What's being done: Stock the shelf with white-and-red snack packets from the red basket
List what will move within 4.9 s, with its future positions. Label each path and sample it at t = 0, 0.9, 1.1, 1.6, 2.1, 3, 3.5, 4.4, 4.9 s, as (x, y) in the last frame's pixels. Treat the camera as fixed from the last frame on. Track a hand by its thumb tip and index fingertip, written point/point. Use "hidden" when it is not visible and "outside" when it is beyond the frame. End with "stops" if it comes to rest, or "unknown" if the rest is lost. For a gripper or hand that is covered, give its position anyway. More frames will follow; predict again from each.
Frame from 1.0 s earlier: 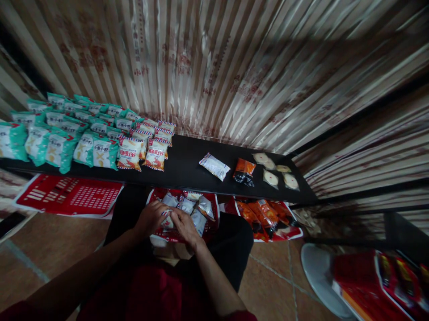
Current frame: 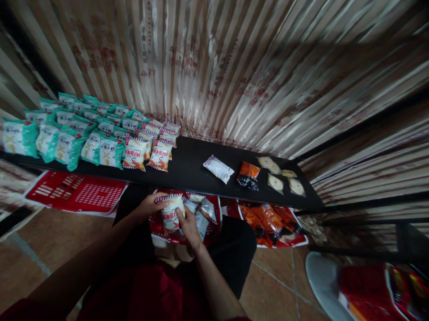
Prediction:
white-and-red snack packet: (172, 212) (171, 200) (168, 196) (168, 190) (163, 181) (164, 165) (162, 160) (163, 159) (159, 158)
left hand: (170, 202)/(170, 197) (168, 202)/(167, 199) (164, 198)/(165, 195) (160, 193)/(161, 188) (154, 188)/(153, 181) (154, 182)/(154, 171) (154, 186)/(156, 170) (155, 184)/(158, 169) (156, 182)/(155, 166)
right hand: (177, 209)/(174, 207) (177, 199)/(171, 197) (171, 201)/(169, 196) (166, 197)/(168, 192) (160, 188)/(162, 186) (161, 172)/(164, 167) (161, 168)/(165, 163) (161, 164)/(164, 161) (159, 163)/(164, 158)

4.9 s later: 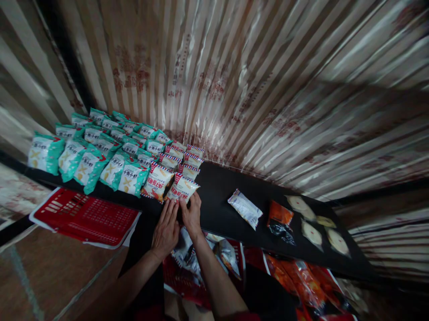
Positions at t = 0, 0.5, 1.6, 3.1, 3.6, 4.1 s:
left hand: (175, 221)/(179, 204) (175, 223)/(180, 206) (175, 238)/(184, 228) (205, 240)/(204, 236) unknown
right hand: (182, 198)/(186, 191) (186, 200)/(192, 189) (193, 224)/(195, 211) (222, 257)/(219, 244) (222, 255)/(219, 247) (225, 255)/(222, 245)

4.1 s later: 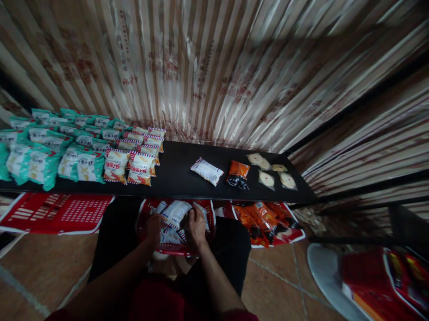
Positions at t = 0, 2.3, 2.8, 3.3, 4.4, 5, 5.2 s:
white-and-red snack packet: (176, 213) (179, 219) (178, 221) (178, 224) (173, 227) (180, 216) (181, 213)
left hand: (163, 214)/(163, 219) (169, 242)/(180, 230) (169, 238)/(181, 227) (176, 239)/(179, 221) (173, 227)/(178, 218) (176, 207)/(177, 204) (177, 203)/(179, 201)
right hand: (193, 211)/(192, 206) (188, 217)/(187, 216) unknown

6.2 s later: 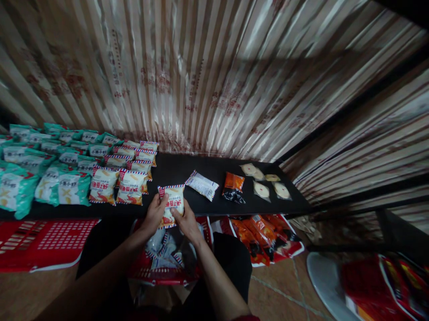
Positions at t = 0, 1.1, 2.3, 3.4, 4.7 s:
white-and-red snack packet: (171, 204) (187, 180) (172, 157) (168, 151) (166, 151)
silvery white packet with striped ends: (202, 185) (211, 185) stops
left hand: (169, 195)/(169, 196) (182, 183)/(180, 180) (171, 169)/(170, 163) (168, 162)/(169, 158) (169, 163)/(168, 158)
right hand: (173, 209)/(175, 198) (188, 181)/(188, 178) (175, 164)/(175, 165) (171, 157)/(172, 157) (171, 159)/(172, 154)

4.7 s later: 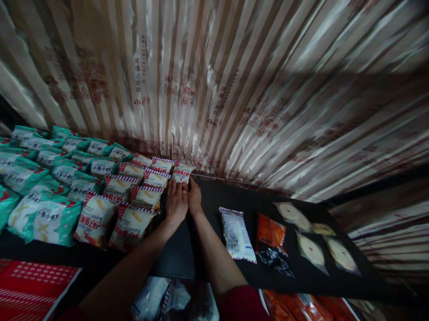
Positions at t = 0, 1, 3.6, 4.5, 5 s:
left hand: (183, 191)/(182, 184) (183, 256)/(190, 245) outside/(162, 317) outside outside
right hand: (185, 185)/(187, 178) (192, 241)/(187, 230) outside outside unknown

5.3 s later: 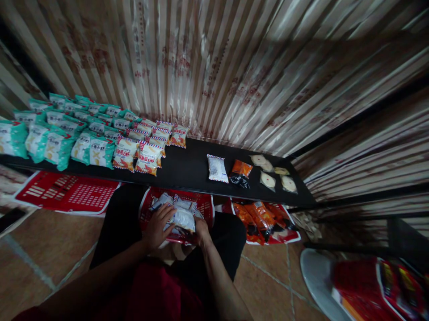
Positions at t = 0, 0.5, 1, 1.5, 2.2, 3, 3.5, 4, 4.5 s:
white-and-red snack packet: (183, 219) (181, 222) (178, 222) (175, 219) (175, 214) (181, 204) (180, 200) (180, 193) (186, 183)
left hand: (173, 224)/(178, 211) (173, 231)/(182, 217) (172, 227)/(178, 219) (171, 218)/(176, 211) (175, 209)/(177, 203) (181, 197)/(180, 195) (179, 194)/(178, 193) (178, 187)/(177, 188) (181, 187)/(180, 185)
right hand: (193, 216)/(190, 219) (187, 215)/(184, 217) (187, 210)/(185, 218) (174, 220)/(173, 208) (179, 214)/(179, 211) (189, 200)/(181, 203) (189, 198)/(179, 200) (182, 198)/(179, 197) (188, 186)/(186, 188)

